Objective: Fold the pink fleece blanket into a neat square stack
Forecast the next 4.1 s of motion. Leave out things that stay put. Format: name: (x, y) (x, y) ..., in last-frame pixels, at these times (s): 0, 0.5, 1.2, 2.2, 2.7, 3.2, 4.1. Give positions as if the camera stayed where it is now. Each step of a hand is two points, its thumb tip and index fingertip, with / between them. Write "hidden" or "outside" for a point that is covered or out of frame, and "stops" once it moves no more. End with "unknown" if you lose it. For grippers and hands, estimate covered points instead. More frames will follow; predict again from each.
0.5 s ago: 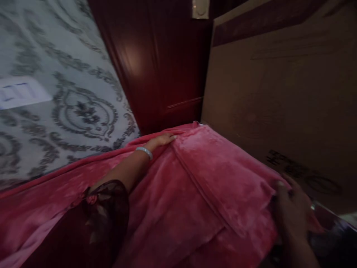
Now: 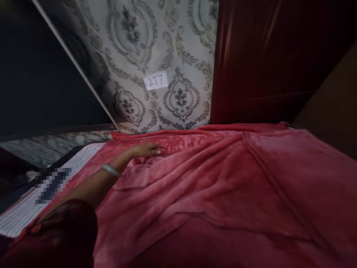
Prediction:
pink fleece blanket: (212, 194) (167, 200) (159, 208) (137, 223) (135, 200) (154, 205) (144, 215)
left hand: (161, 154)/(162, 150) (92, 189)/(96, 187) (97, 176)/(104, 178) (130, 216)/(136, 211) (60, 205)/(80, 196) (99, 219)/(111, 204) (100, 226)/(110, 230)

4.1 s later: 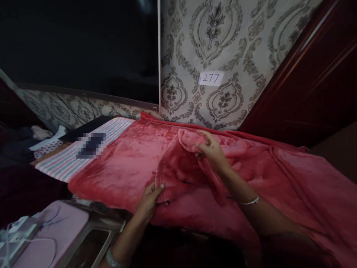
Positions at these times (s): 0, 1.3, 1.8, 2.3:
pink fleece blanket: (212, 182) (200, 175) (191, 166) (189, 148)
left hand: (167, 183)/(167, 190) (168, 182)/(170, 182) (164, 179)/(164, 177) (137, 156)/(138, 153)
right hand: (196, 146)/(193, 133) (190, 140)/(186, 136) (184, 127)/(185, 127) (197, 64)/(203, 67)

